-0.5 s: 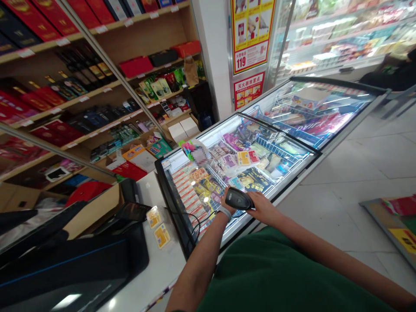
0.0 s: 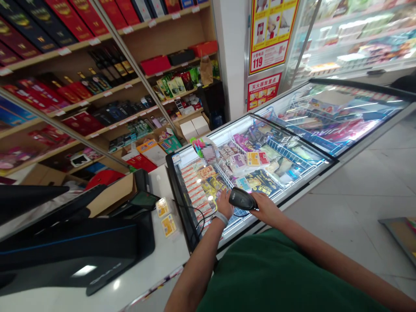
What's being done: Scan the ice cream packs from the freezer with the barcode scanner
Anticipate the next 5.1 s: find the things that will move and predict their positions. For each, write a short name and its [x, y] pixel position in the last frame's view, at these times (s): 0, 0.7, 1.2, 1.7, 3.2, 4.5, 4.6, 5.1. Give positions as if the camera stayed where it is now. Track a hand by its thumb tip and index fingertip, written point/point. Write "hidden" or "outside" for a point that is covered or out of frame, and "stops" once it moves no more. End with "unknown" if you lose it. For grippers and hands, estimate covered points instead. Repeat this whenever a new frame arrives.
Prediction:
small clear pack with yellow label: [168, 225] [168, 225] [168, 225] [167, 224] hidden [189, 211] [188, 208] [189, 202]

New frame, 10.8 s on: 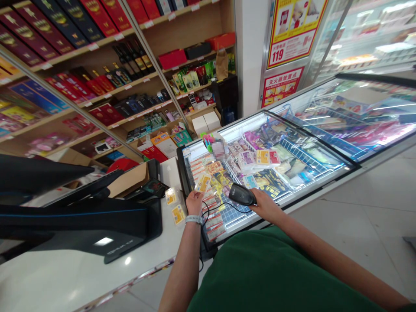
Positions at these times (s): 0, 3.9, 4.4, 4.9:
black handheld barcode scanner: [241, 195] [256, 201] [251, 200] [247, 199]
small clear pack with yellow label: [203, 182] hidden [251, 180] [251, 180]
right hand: [251, 204]/[247, 197] [266, 211]/[261, 204] [261, 209]/[256, 202] [256, 208]/[253, 202]

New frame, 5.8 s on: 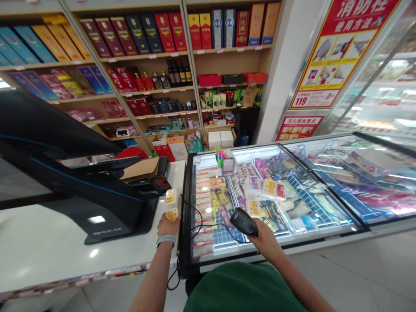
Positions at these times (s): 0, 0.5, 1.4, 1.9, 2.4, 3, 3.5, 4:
black handheld barcode scanner: [243, 223] [242, 223] [246, 220] [247, 220] [242, 226] [234, 223] stops
small clear pack with yellow label: [172, 214] [169, 213] [179, 217] [198, 208] [198, 203] [197, 202] [199, 202] [200, 201]
left hand: [178, 216]/[165, 214] [174, 216]/[159, 212] [178, 221]/[176, 219] [197, 215]/[197, 209] [196, 211]/[194, 207] [195, 210]/[191, 206] [195, 213]/[188, 198] [197, 211]/[191, 199]
right hand: [250, 234]/[247, 226] [249, 234]/[245, 225] [253, 231]/[248, 220] [251, 232]/[250, 223] [244, 236]/[245, 226] [235, 235]/[238, 225] stops

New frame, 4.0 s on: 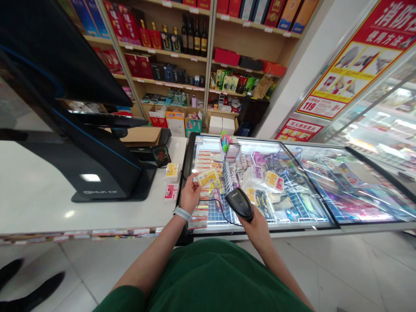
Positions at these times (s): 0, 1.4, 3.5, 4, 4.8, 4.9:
black handheld barcode scanner: [239, 204] [237, 207] [237, 207] [237, 207] [245, 210] [248, 212]
small clear pack with yellow label: [207, 179] [204, 178] [205, 177] [205, 177] [214, 182] [218, 183]
left hand: [203, 187]/[198, 175] [201, 186]/[195, 174] [201, 186]/[195, 174] [201, 186]/[196, 174] [211, 189]/[205, 182] [215, 191]/[209, 185]
right hand: [241, 214]/[242, 206] [238, 218]/[239, 209] [239, 218]/[240, 208] [238, 217]/[239, 209] [246, 222]/[247, 212] [248, 222]/[250, 213]

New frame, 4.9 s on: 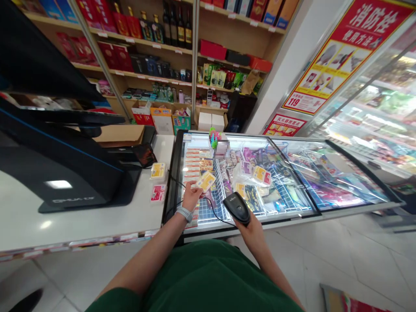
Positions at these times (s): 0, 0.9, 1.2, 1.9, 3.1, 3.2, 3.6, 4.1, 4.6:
black handheld barcode scanner: [237, 208] [251, 217] [255, 219] [251, 215] [224, 205] [224, 205] stops
small clear pack with yellow label: [206, 181] [238, 190] stops
left hand: [204, 189]/[197, 183] [238, 199]/[235, 195] [239, 199]/[236, 196] [233, 197]/[230, 191] [162, 195]/[154, 188] [163, 195]/[152, 186] [162, 195]/[154, 182] [160, 194]/[148, 185] [154, 192]/[144, 186]
right hand: [237, 219]/[238, 209] [250, 227]/[252, 219] [253, 229]/[255, 221] [250, 225]/[252, 218] [228, 215]/[227, 209] [228, 215]/[227, 210] [229, 219]/[228, 212] stops

